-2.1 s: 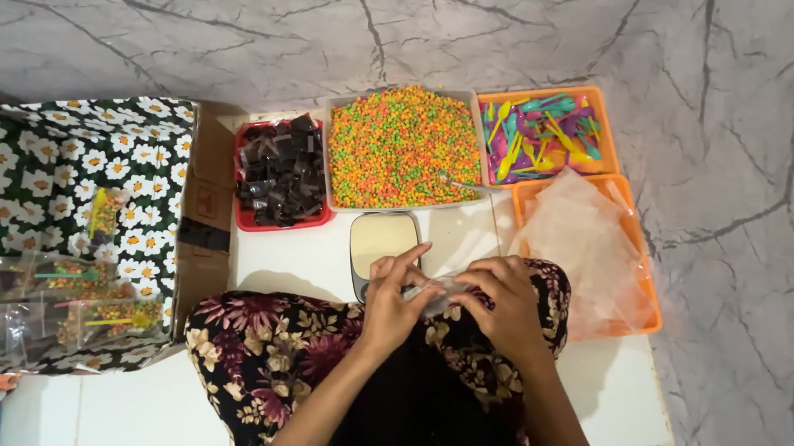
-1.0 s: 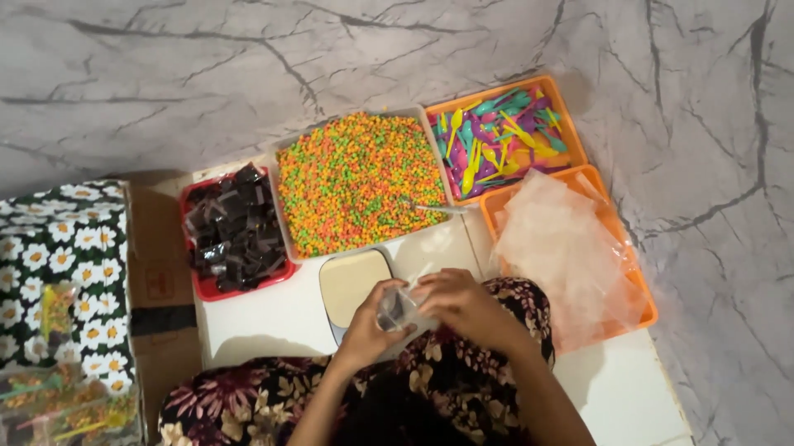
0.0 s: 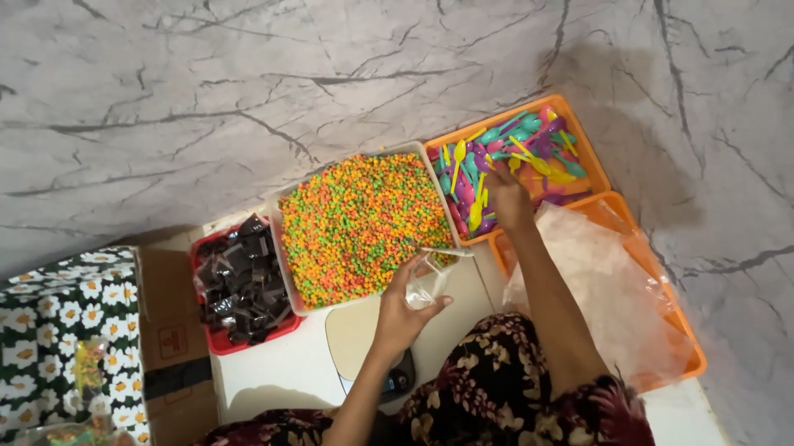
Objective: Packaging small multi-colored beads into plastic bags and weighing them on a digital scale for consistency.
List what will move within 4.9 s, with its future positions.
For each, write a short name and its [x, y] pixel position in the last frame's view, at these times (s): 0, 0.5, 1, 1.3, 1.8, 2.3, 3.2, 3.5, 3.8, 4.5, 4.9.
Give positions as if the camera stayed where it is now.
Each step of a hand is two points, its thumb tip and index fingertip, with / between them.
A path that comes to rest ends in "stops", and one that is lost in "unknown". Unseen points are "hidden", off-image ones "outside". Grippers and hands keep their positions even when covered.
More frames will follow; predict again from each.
clear plastic zip bag: [424, 284] [419, 308] [376, 331] [357, 332] [360, 293] [372, 253] [367, 262] [374, 248] [374, 247] [363, 255] [374, 237]
small pink plastic spoon: hidden [417, 304] [370, 337] [353, 336] [343, 314] [334, 294] [328, 305] [335, 292] [332, 294] [324, 297] [333, 292]
metal spoon: [440, 250] [440, 250] [442, 251] [455, 242] [439, 232] [402, 227] [435, 217] [408, 220] [383, 228] [426, 216] [359, 248]
left hand: [459, 302]/[427, 253] [429, 338]/[408, 290] [378, 362]/[354, 323] [359, 357]/[332, 325] [368, 318]/[333, 281] [375, 271]/[339, 240] [368, 287]/[333, 253] [376, 272]/[338, 238] [372, 266]/[337, 234] [366, 279]/[328, 246] [370, 260]/[334, 227]
right hand: [493, 190]/[490, 183] [421, 312]/[424, 307] [460, 270]/[464, 260] [477, 251]/[478, 240] [448, 230]/[445, 222] [413, 210]/[411, 195] [459, 208]/[460, 197] [430, 210]/[431, 190] [399, 231]/[396, 210] [455, 211]/[457, 197] [365, 257]/[351, 239]

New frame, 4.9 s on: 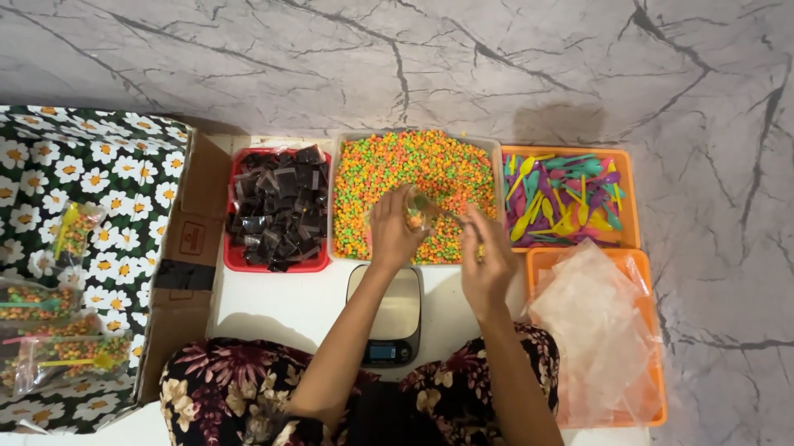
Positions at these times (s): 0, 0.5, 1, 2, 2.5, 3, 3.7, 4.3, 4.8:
clear plastic zip bag: [417, 212] [398, 248] [383, 285] [376, 307] [376, 307] [376, 307] [343, 320] [267, 268] [270, 274]
small pink plastic spoon: [369, 247] [401, 243] [381, 285] [372, 313] [372, 313] [372, 313] [349, 326] hidden hidden
metal spoon: [449, 214] [479, 232] [465, 238] stops
dark brown sachet: hidden hidden hidden hidden hidden hidden hidden [235, 229] [231, 259]
left hand: [430, 231]/[411, 186] [391, 235]/[404, 203] [370, 264]/[386, 260] [280, 326]/[274, 324] [291, 332]/[282, 333] [283, 328]/[281, 332] [240, 289]/[237, 281] [248, 234]/[242, 230] [229, 258]/[226, 251]
right hand: [471, 224]/[473, 202] [495, 244]/[502, 230] [457, 263]/[472, 235] [426, 298]/[434, 291] [438, 300]/[444, 290] [416, 299]/[430, 286] [368, 307]/[368, 298] [283, 259]/[274, 255] [290, 264]/[277, 262]

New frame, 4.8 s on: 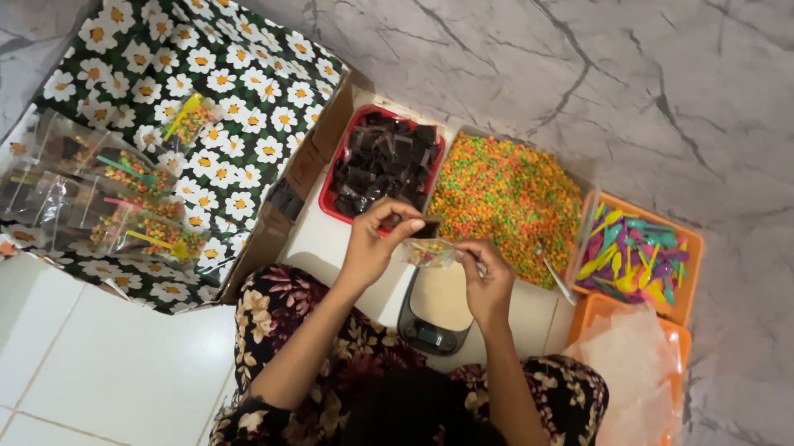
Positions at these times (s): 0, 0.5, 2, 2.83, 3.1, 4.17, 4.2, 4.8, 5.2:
clear plastic zip bag: [433, 251] [475, 310] [487, 376] [490, 389] [491, 389] [526, 424] [524, 423] [365, 278] [176, 168]
dark brown sachet: [423, 229] [488, 298] [486, 358] hidden hidden hidden hidden [354, 264] [160, 160]
left hand: [423, 228]/[419, 220] [488, 298]/[486, 288] [471, 348]/[484, 336] [499, 379]/[513, 354] [494, 385]/[499, 354] [515, 395]/[520, 385] [515, 394]/[519, 384] [339, 272]/[343, 258] [129, 159]/[134, 154]
right hand: [461, 250]/[455, 246] [507, 304]/[504, 301] [519, 368]/[513, 366] [490, 369]/[476, 368] [502, 378]/[494, 371] [514, 391]/[531, 372] [513, 390]/[531, 369] [515, 333]/[522, 316] [514, 317]/[517, 305]

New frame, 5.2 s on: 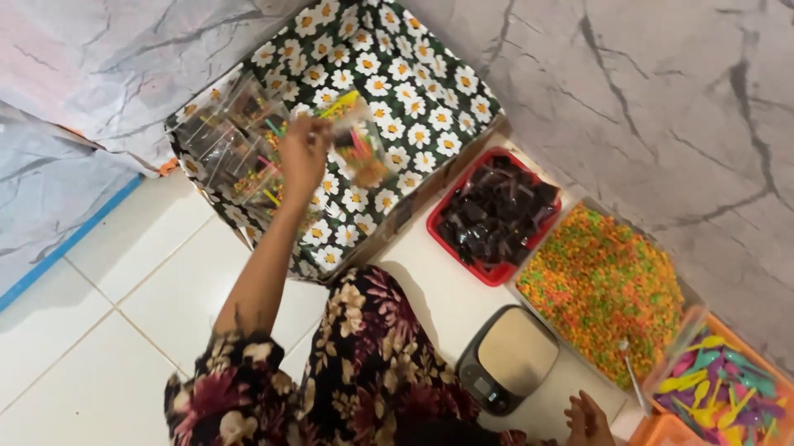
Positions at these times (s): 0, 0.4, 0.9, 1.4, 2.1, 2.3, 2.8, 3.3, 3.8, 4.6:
clear plastic zip bag: [357, 149] [310, 87] [294, 83] [287, 84] stops
dark brown sachet: [344, 138] [297, 68] hidden hidden hidden hidden hidden hidden hidden hidden
left hand: [323, 129]/[329, 126] [281, 68]/[284, 58] [278, 65]/[273, 45] [394, 223]/[392, 210] [433, 351]/[437, 353] [441, 345]/[442, 347] [441, 348]/[446, 343] [459, 367]/[467, 359] [459, 367]/[464, 360] outside
right hand: [577, 406]/[582, 395] [578, 410]/[581, 396] [578, 412]/[578, 403] [570, 409]/[575, 395] outside outside outside outside outside outside

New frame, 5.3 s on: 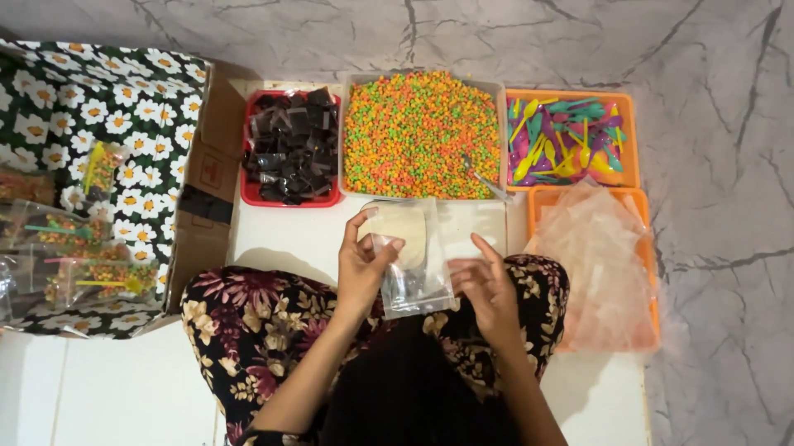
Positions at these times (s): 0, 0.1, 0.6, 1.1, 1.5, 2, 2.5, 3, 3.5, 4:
clear plastic zip bag: [411, 256] [417, 266] [430, 273] [425, 280] [415, 283] [412, 283] [424, 278] [449, 226] [481, 196] [494, 195]
left hand: [399, 243]/[372, 213] [405, 252]/[376, 212] [425, 370]/[441, 267] [420, 283]/[400, 236] [419, 284]/[405, 239] [425, 300]/[427, 257] [434, 312]/[451, 251] [468, 249]/[464, 211] [496, 216]/[487, 178] [510, 219]/[501, 179]
right hand: [464, 277]/[477, 235] [448, 280]/[467, 236] [456, 268]/[455, 242] [445, 282]/[446, 270] [429, 278]/[423, 270] [431, 279]/[436, 284] [441, 286]/[451, 290] [538, 190]/[538, 181] [562, 158]/[560, 159] [589, 165]/[601, 156]

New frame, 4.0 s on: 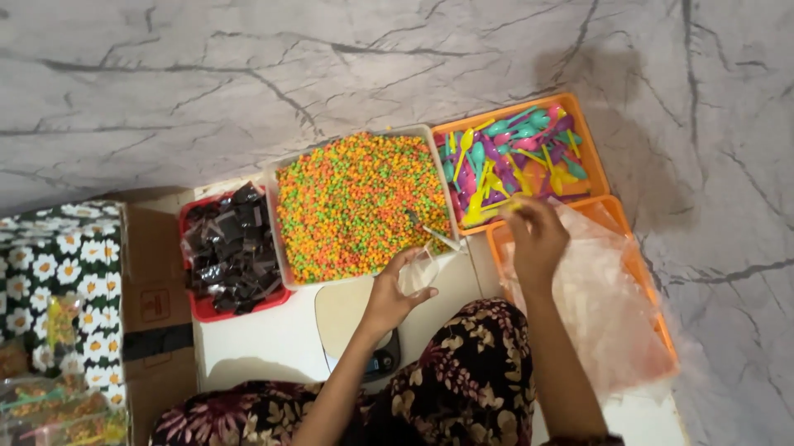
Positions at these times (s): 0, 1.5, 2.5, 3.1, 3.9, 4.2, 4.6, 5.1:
metal spoon: [432, 230] [423, 216] [367, 215] [423, 236] [361, 213] [361, 215] [411, 221] [403, 206]
clear plastic zip bag: [417, 273] [325, 304] [339, 242] [322, 255] [334, 236] [330, 235] [294, 246] [320, 244]
small yellow plastic spoon: [512, 206] [329, 306] hidden [323, 257] [329, 246] [332, 242] [296, 238] [321, 249]
left hand: [440, 295]/[422, 251] [350, 315]/[321, 284] [357, 252]/[325, 221] [342, 259]/[311, 238] [349, 242]/[321, 213] [351, 240]/[321, 210] [308, 240]/[280, 210] [341, 259]/[309, 223]
right hand: [507, 216]/[516, 204] [448, 212]/[437, 209] [381, 193]/[389, 166] [439, 218]/[434, 209] [379, 196]/[376, 176] [388, 209]/[380, 193] [423, 211]/[423, 205] [435, 195]/[436, 183]

